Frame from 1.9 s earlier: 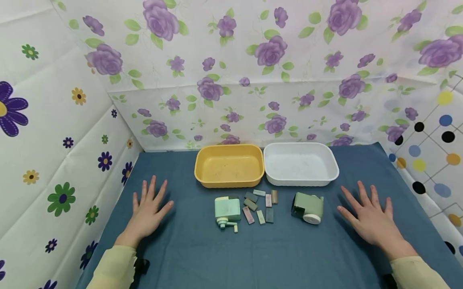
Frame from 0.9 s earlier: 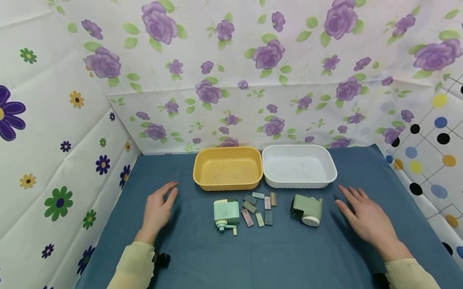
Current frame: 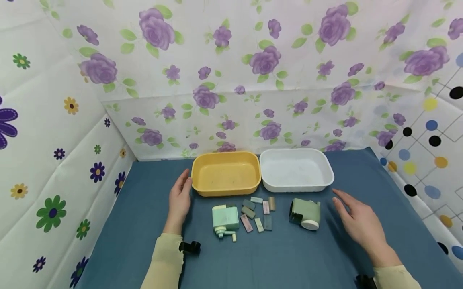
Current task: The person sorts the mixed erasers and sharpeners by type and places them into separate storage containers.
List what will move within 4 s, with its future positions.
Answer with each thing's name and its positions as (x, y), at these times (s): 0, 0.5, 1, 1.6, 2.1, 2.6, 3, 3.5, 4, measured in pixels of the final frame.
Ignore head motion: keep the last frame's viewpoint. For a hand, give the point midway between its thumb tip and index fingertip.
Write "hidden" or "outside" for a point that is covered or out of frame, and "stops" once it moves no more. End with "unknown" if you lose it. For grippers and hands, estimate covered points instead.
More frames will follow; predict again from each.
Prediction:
right hand: (327, 192) (323, 191) (314, 193) (300, 198) (296, 201) (292, 205) stops

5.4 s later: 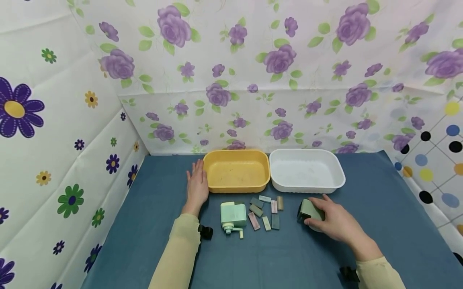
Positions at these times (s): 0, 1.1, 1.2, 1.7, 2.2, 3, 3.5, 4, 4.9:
olive green pencil sharpener: (312, 212) (311, 212) (311, 212) (311, 212) (311, 212) (311, 212) (309, 211) (303, 206) (282, 197)
right hand: (301, 207) (301, 207) (301, 208) (301, 209) (301, 208) (301, 209) (300, 208) (295, 200) (276, 191)

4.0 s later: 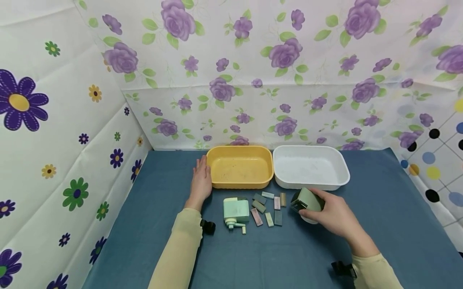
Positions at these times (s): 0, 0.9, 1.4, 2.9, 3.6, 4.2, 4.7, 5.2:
olive green pencil sharpener: (307, 203) (285, 194) (274, 185) (248, 164) (246, 166) (235, 165) (228, 166) (226, 169)
right hand: (298, 197) (280, 188) (270, 179) (246, 158) (243, 160) (233, 159) (224, 163) (223, 167)

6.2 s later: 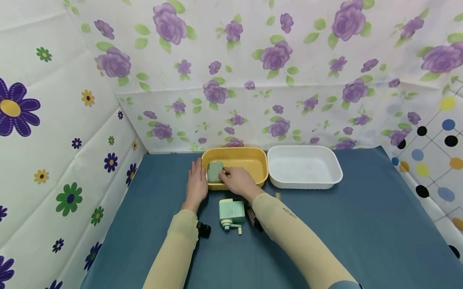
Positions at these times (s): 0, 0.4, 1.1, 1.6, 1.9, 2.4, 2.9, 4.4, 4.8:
right hand: (218, 173) (220, 169) (227, 180) (236, 189) (237, 191) (235, 196) (228, 204) (221, 206) (220, 208)

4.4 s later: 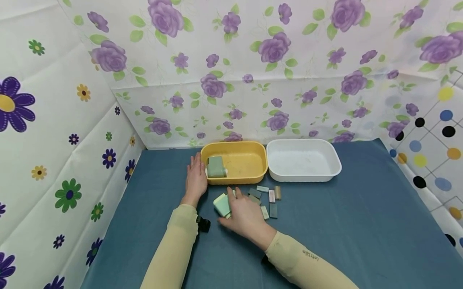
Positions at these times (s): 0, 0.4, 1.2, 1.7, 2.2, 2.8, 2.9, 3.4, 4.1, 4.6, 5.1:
mint green crank pencil sharpener: (225, 206) (223, 206) (222, 207) (222, 208) (226, 203) (234, 196) (236, 195) (244, 182) (246, 165) (244, 163) (241, 165)
right hand: (221, 201) (220, 203) (218, 205) (218, 206) (222, 202) (227, 195) (229, 194) (237, 182) (239, 163) (238, 161) (236, 162)

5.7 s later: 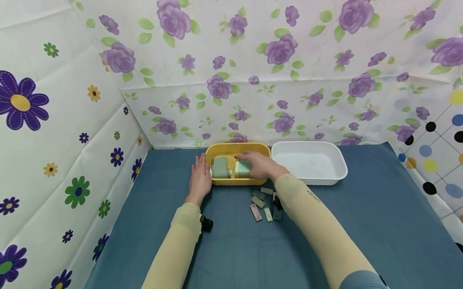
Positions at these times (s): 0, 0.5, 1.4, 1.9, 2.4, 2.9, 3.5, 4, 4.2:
right hand: (239, 165) (237, 166) (235, 167) (235, 167) (235, 166) (238, 164) (254, 160) (274, 156) (287, 155)

